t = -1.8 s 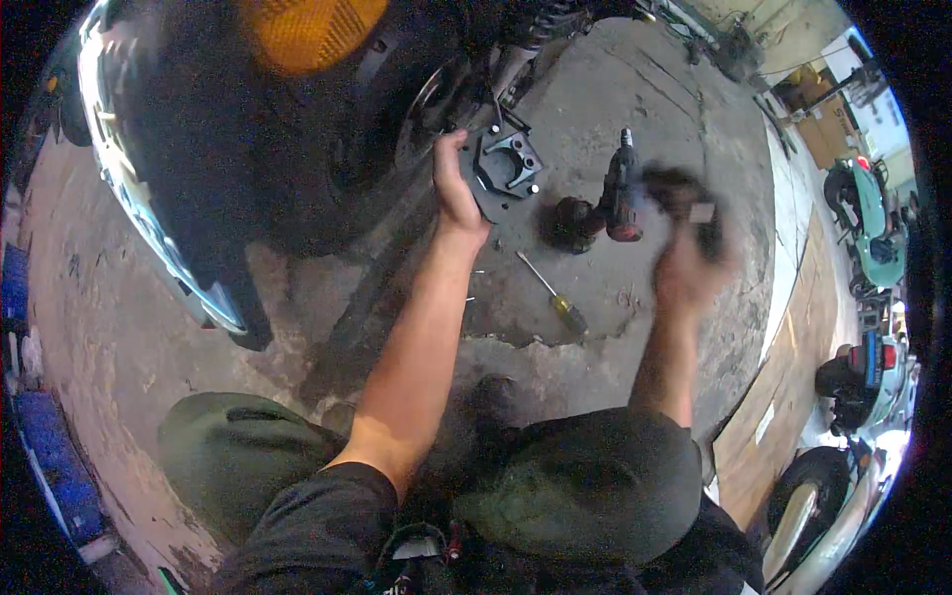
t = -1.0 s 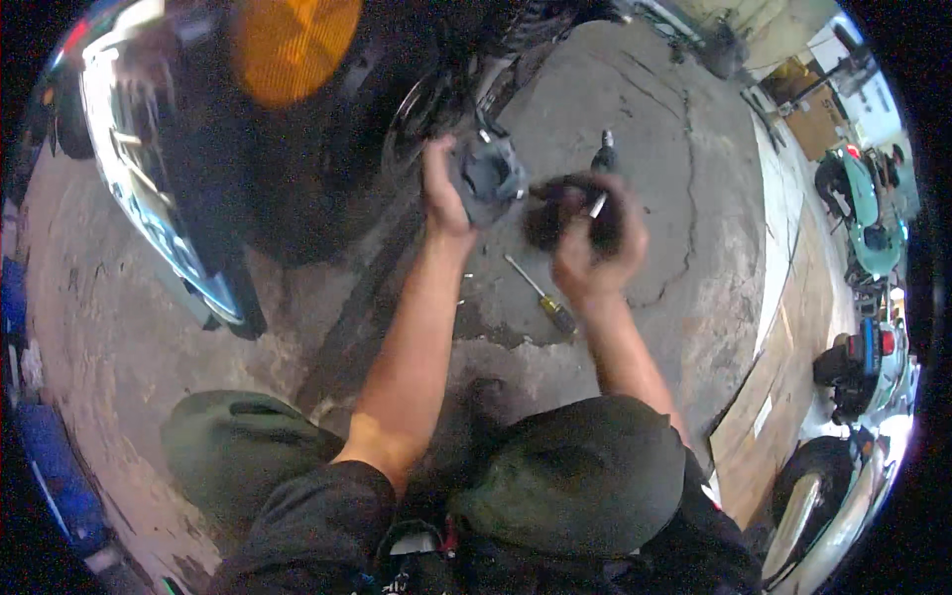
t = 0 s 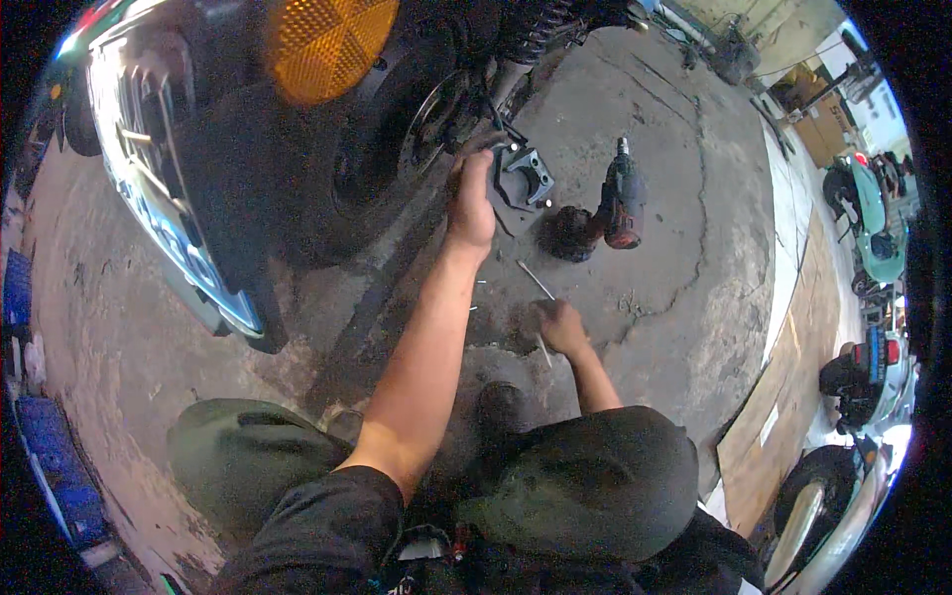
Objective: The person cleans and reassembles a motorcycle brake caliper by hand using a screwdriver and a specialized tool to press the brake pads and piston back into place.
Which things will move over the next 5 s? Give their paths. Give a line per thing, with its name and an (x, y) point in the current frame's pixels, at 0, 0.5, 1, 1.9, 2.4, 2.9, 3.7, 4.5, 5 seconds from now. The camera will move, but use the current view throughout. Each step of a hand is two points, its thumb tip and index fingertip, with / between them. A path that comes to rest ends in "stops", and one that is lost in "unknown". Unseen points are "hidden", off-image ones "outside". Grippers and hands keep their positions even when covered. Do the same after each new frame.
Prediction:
yellow and black handled screwdriver: (544, 290) (564, 294) (613, 291) (653, 244) (651, 257) (665, 253) (689, 241) (656, 240) (687, 223)
L-shaped silver hex key: (543, 350) (520, 345) stops
left hand: (478, 152)/(507, 146) (455, 146)/(496, 144) (487, 155)/(510, 153) (497, 156)/(510, 151) (484, 169)/(502, 155) (498, 172)/(497, 160) (490, 151)/(502, 151) (472, 155)/(494, 150) (478, 163)/(490, 155)
right hand: (538, 310)/(540, 304) (568, 327)/(572, 315) (582, 328)/(587, 294) (708, 231)/(721, 224) (686, 255)/(713, 250) (590, 252)/(602, 228) (677, 219)/(698, 213) (638, 209)/(694, 214) (607, 209)/(630, 197)

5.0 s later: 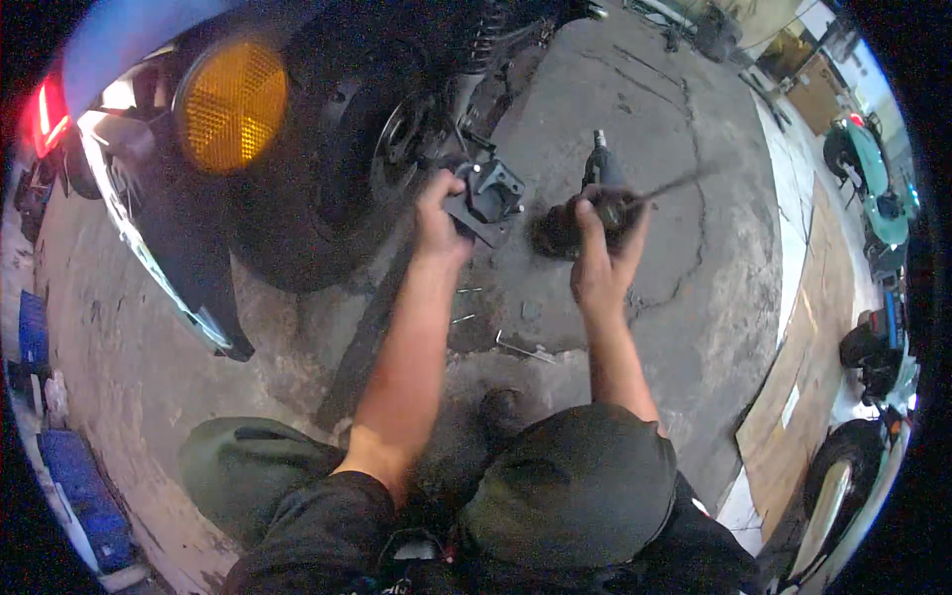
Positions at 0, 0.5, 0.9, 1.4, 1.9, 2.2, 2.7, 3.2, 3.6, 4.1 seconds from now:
dark metal brake caliper: (488, 198) (489, 190) (476, 192) (503, 192) (488, 197) (508, 189) (499, 185) (508, 194) (506, 198) (492, 194)
yellow and black handled screwdriver: (629, 205) (503, 163) (493, 160) (587, 201) (653, 205) (631, 175) (580, 152) (657, 136) (626, 220) (751, 228)
left hand: (449, 175)/(462, 166) (472, 181)/(471, 153) (474, 181)/(477, 151) (457, 159)/(484, 152) (455, 163)/(482, 151) (467, 158)/(495, 156) (460, 167)/(490, 155) (448, 160)/(479, 151) (472, 173)/(487, 160) (452, 164)/(489, 152)
right hand: (577, 204)/(600, 188) (493, 204)/(507, 158) (487, 202)/(503, 161) (587, 182)/(585, 168) (616, 213)/(647, 175) (613, 164)/(639, 142) (672, 122)/(681, 113) (619, 123)/(625, 120) (625, 203)/(612, 208) (730, 200)/(693, 194)

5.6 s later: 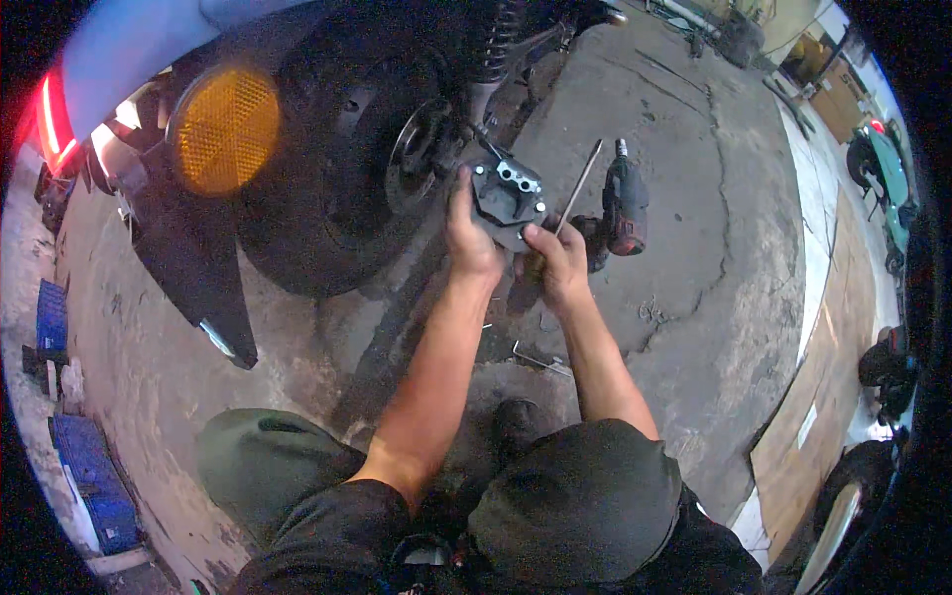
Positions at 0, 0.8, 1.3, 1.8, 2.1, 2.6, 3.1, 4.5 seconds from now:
dark metal brake caliper: (507, 198) (506, 203) (510, 200) (500, 201) (496, 199) (504, 201) (493, 209) (484, 210)
yellow and black handled screwdriver: (556, 235) (566, 252) (571, 235) (651, 215) (617, 200) (527, 163) (532, 168) (564, 297)
left hand: (455, 174)/(494, 165) (464, 181)/(498, 165) (467, 181)/(491, 158) (453, 172)/(486, 157) (458, 176)/(484, 157) (472, 183)/(474, 148) (467, 187)/(480, 151) (456, 175)/(491, 172)
right hand: (525, 228)/(521, 230) (544, 233)/(550, 223) (541, 223)/(542, 222) (669, 187)/(636, 188) (610, 163)/(594, 182) (493, 208)/(512, 171) (514, 202)/(519, 169) (577, 294)/(576, 307)

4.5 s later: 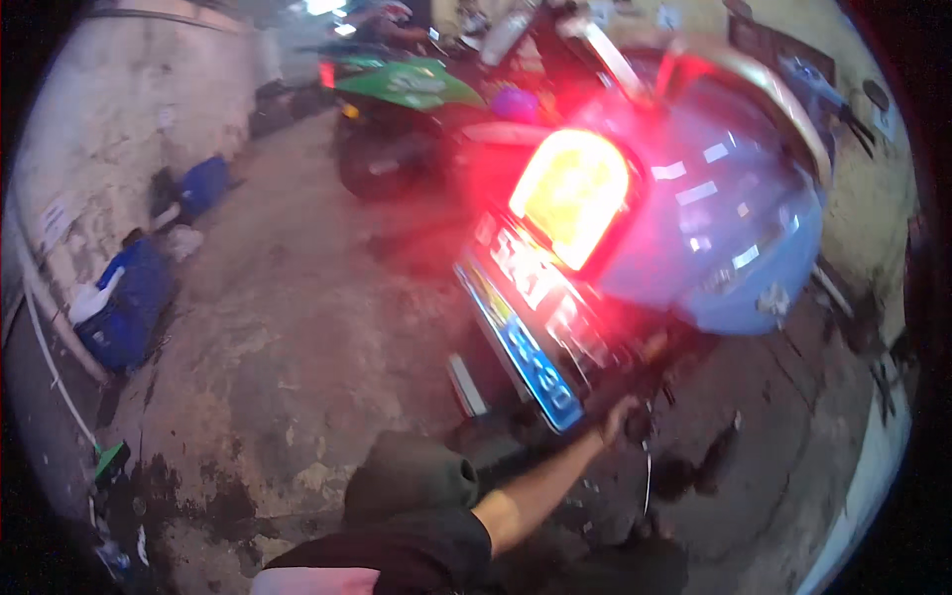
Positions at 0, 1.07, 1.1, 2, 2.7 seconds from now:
yellow and black handled screwdriver: (647, 503) (672, 411) (672, 412) (684, 402) (682, 391)
left hand: (637, 394)/(654, 402) (614, 387)/(646, 388) (614, 387)/(648, 388) (624, 400)/(650, 389) (617, 403)/(645, 392)
right hand: (657, 504)/(650, 514) (674, 413)/(687, 421) (672, 413)/(685, 421) (703, 387)/(698, 398) (697, 379)/(700, 388)

